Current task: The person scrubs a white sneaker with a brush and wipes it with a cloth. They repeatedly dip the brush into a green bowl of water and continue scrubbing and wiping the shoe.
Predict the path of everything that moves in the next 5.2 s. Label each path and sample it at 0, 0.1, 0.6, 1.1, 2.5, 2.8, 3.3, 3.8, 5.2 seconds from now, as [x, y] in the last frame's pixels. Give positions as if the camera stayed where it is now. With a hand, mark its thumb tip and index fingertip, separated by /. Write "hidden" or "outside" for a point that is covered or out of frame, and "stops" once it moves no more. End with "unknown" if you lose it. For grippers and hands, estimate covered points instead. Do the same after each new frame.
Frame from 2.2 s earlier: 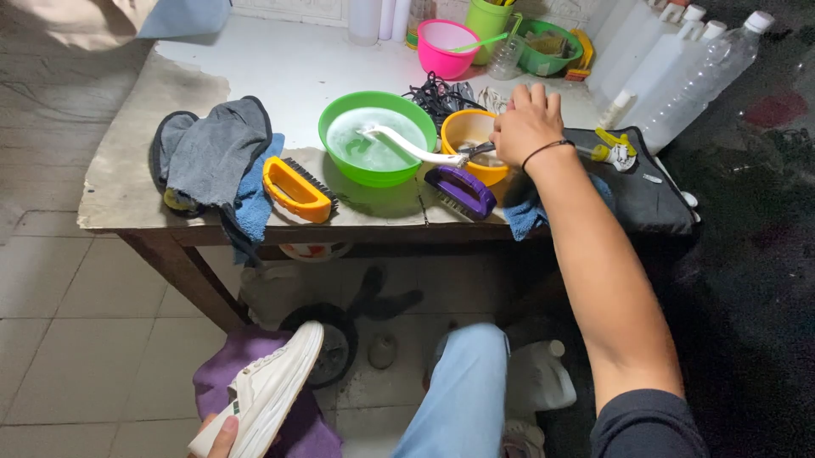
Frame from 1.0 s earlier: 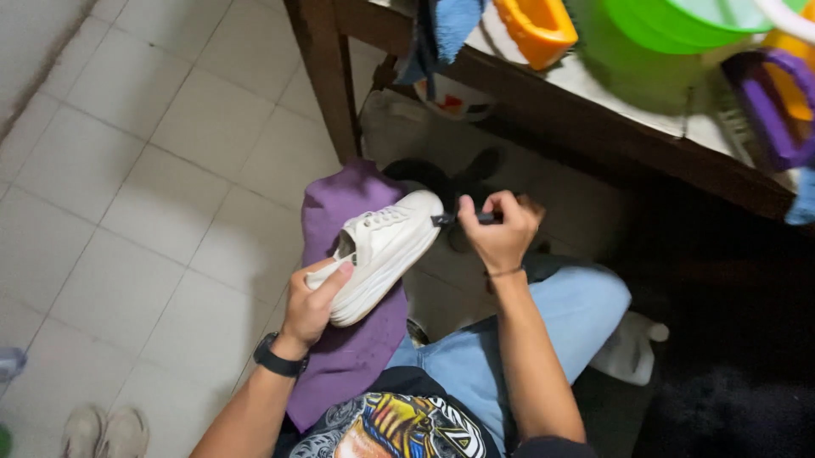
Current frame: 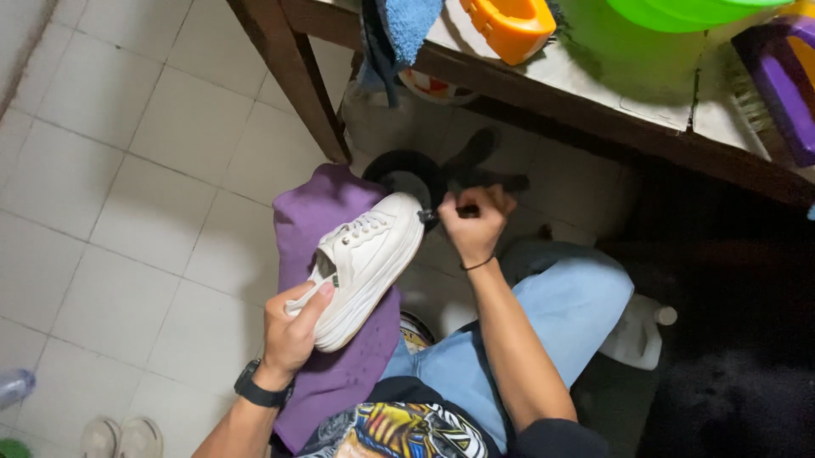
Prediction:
white sneaker: [364, 268] [361, 266] [366, 279] [368, 270] [371, 253] [373, 254] [375, 260] [372, 258] [368, 254]
small black brush: [448, 214] [416, 248] [456, 213] [459, 195] [422, 255] [397, 283] [429, 253] [433, 250] [430, 258]
left hand: [326, 288]/[321, 319] [325, 290]/[305, 321] [326, 297]/[312, 324] [326, 297]/[299, 329] [339, 277]/[335, 305] [342, 277]/[337, 305] [344, 274]/[339, 304] [344, 276]/[338, 306] [341, 273]/[338, 297]
right hand: [441, 207]/[446, 220] [437, 213]/[441, 224] [447, 193]/[455, 208] [448, 188]/[456, 201] [401, 250]/[424, 270] [388, 272]/[404, 290] [419, 243]/[426, 262] [422, 243]/[435, 264] [425, 245]/[432, 264]

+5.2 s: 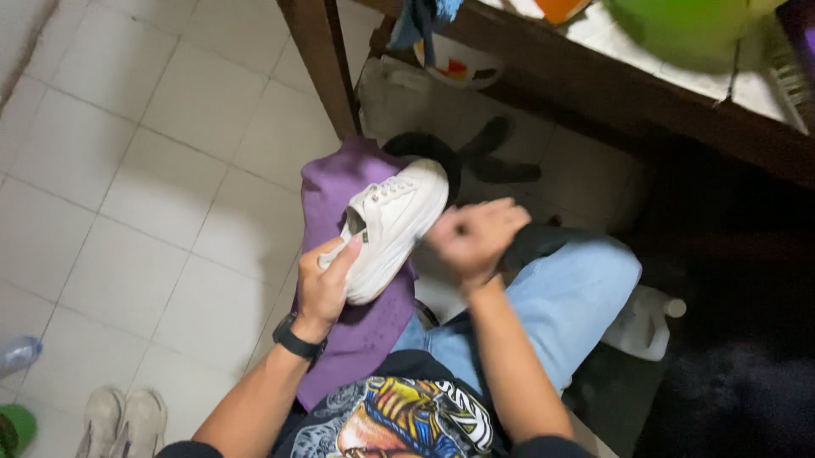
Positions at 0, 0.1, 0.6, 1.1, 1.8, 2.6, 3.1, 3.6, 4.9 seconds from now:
white sneaker: [390, 226] [393, 226] [393, 226] [366, 256] [360, 251] [370, 255] stops
small black brush: [452, 232] [451, 234] [460, 218] [407, 270] [448, 221] [447, 219] [468, 196] [466, 184] [467, 185]
left hand: [362, 244]/[358, 268] [360, 242]/[357, 266] [364, 243]/[364, 262] [323, 266]/[322, 287] [317, 272]/[297, 300] [328, 273]/[321, 291] [329, 272]/[307, 300] [331, 272]/[313, 299] [330, 270]/[328, 288]
right hand: [448, 219]/[454, 238] [435, 226]/[444, 242] [452, 211]/[463, 230] [433, 236]/[437, 256] [446, 197]/[456, 217] [463, 184]/[466, 202] [462, 177]/[472, 194] [465, 173]/[476, 186] [464, 178]/[468, 190]

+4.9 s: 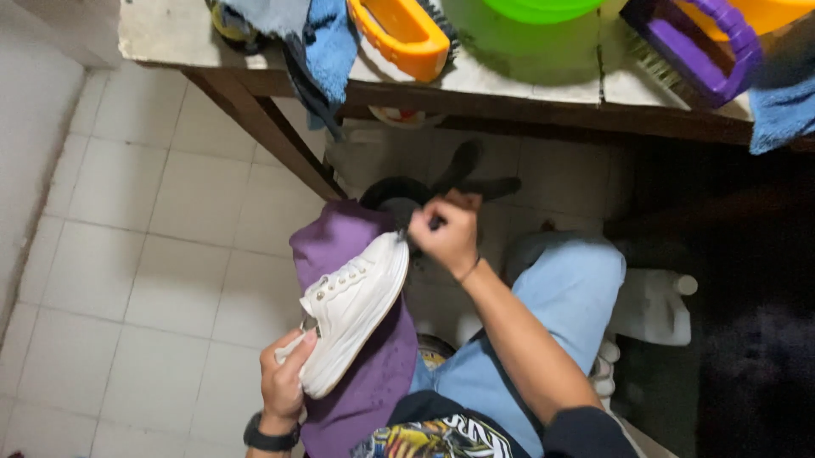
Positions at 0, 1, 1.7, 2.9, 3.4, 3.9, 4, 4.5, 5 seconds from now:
white sneaker: [353, 309] [345, 311] [354, 309] [360, 284] [364, 286] [363, 286] [365, 280] [360, 286] [365, 288]
small black brush: [422, 228] [404, 275] [427, 238] [405, 298] [420, 276] [424, 269] [404, 313] [434, 268] [440, 229]
left hand: [314, 337]/[316, 355] [309, 335]/[289, 368] [318, 334]/[311, 365] [336, 308]/[339, 334] [341, 307]/[342, 339] [338, 306]/[338, 339] [336, 305]/[336, 337] [333, 305]/[333, 335] [338, 309]/[342, 327]
right hand: [417, 221]/[423, 231] [403, 246]/[414, 258] [416, 233]/[427, 249] [386, 288]/[402, 304] [402, 273]/[410, 292] [407, 269]/[420, 286] [385, 302]/[403, 320] [405, 266]/[413, 281] [433, 227]/[443, 244]

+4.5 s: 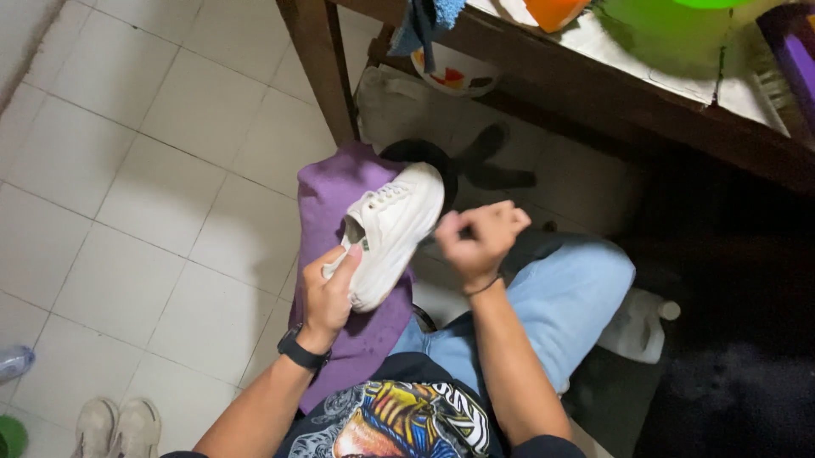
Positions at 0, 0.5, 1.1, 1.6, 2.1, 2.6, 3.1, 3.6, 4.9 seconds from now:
white sneaker: [388, 233] [391, 237] [384, 237] [379, 235] [376, 240] [382, 235] [380, 242] [418, 274] [372, 219]
small black brush: [458, 234] [472, 197] outside outside outside outside outside outside outside
blue cloth: outside outside outside outside [400, 222] [389, 252] [434, 188] [475, 252] outside
left hand: [357, 245]/[351, 275] [360, 251]/[360, 270] [350, 247]/[354, 255] [346, 245]/[352, 250] [355, 254]/[358, 272] [354, 261]/[350, 284] [349, 261]/[353, 274] [392, 320]/[383, 294] [369, 230]/[356, 184]
right hand: [442, 224]/[447, 241] [479, 192]/[486, 212] outside outside [397, 243]/[403, 210] [382, 281]/[381, 259] [431, 209]/[436, 209] [398, 314]/[452, 264] outside

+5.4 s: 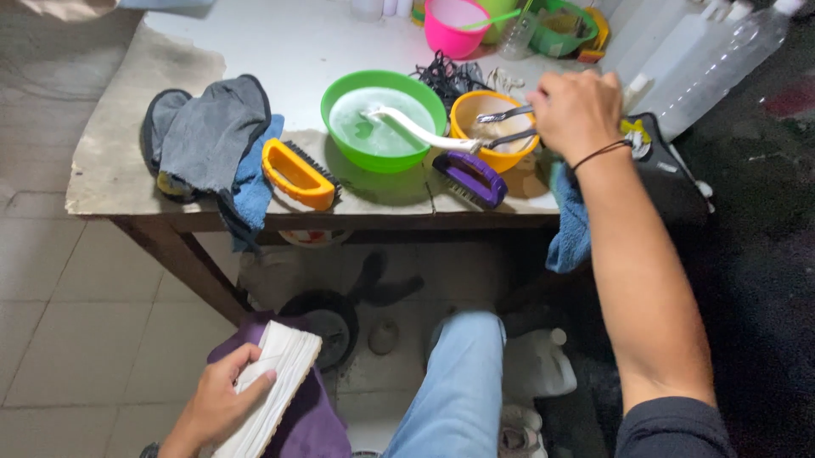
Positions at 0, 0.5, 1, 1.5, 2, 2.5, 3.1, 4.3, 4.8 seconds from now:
white sneaker: [270, 385] [277, 416] [276, 412] [266, 444] [276, 449] [274, 439] [284, 434] stops
small black brush: [508, 113] [518, 134] [497, 113] [547, 120] [342, 359] [337, 371] [345, 343] [342, 400] outside
left hand: [273, 372]/[263, 370] [288, 380]/[276, 395] [285, 373]/[272, 399] [286, 380]/[264, 403] [290, 377]/[283, 402] [293, 378]/[284, 404] [296, 378]/[287, 403] [296, 376]/[291, 396] [293, 377]/[292, 390]
right hand: [527, 86]/[543, 102] [537, 113]/[549, 123] [520, 101]/[529, 110] [569, 128]/[562, 132] [325, 351]/[342, 356] [322, 357]/[339, 359] [330, 342]/[337, 350] [320, 397]/[335, 402] [306, 417]/[320, 430]

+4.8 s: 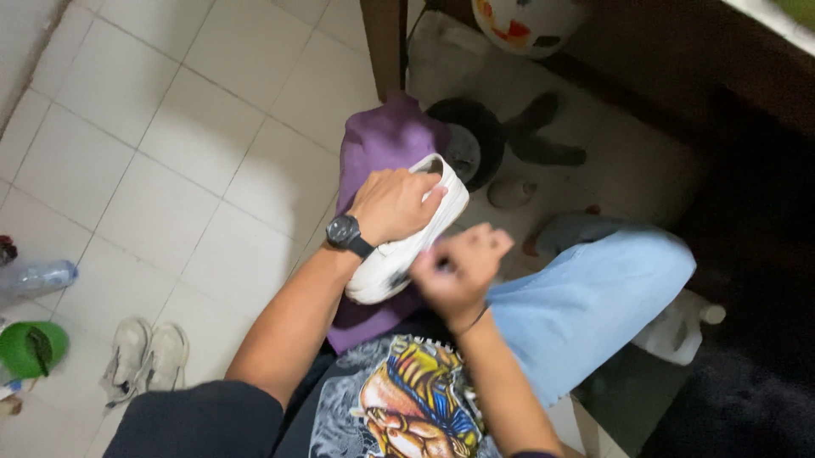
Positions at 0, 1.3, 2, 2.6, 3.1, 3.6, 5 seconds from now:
small black brush: [420, 271] [383, 301] [423, 277] [392, 296] [410, 287] [425, 260] [489, 186]
left hand: [440, 188]/[430, 198] [439, 188]/[435, 192] [436, 188]/[430, 193] [438, 189]/[434, 193] [435, 186]/[421, 198] [432, 187]/[411, 202] [439, 200]/[414, 213]
right hand: [436, 236]/[445, 256] [411, 268]/[418, 287] [427, 259]/[433, 278] [424, 262]/[427, 281] [423, 250]/[433, 270] [437, 234]/[445, 254] [485, 173]/[492, 194]

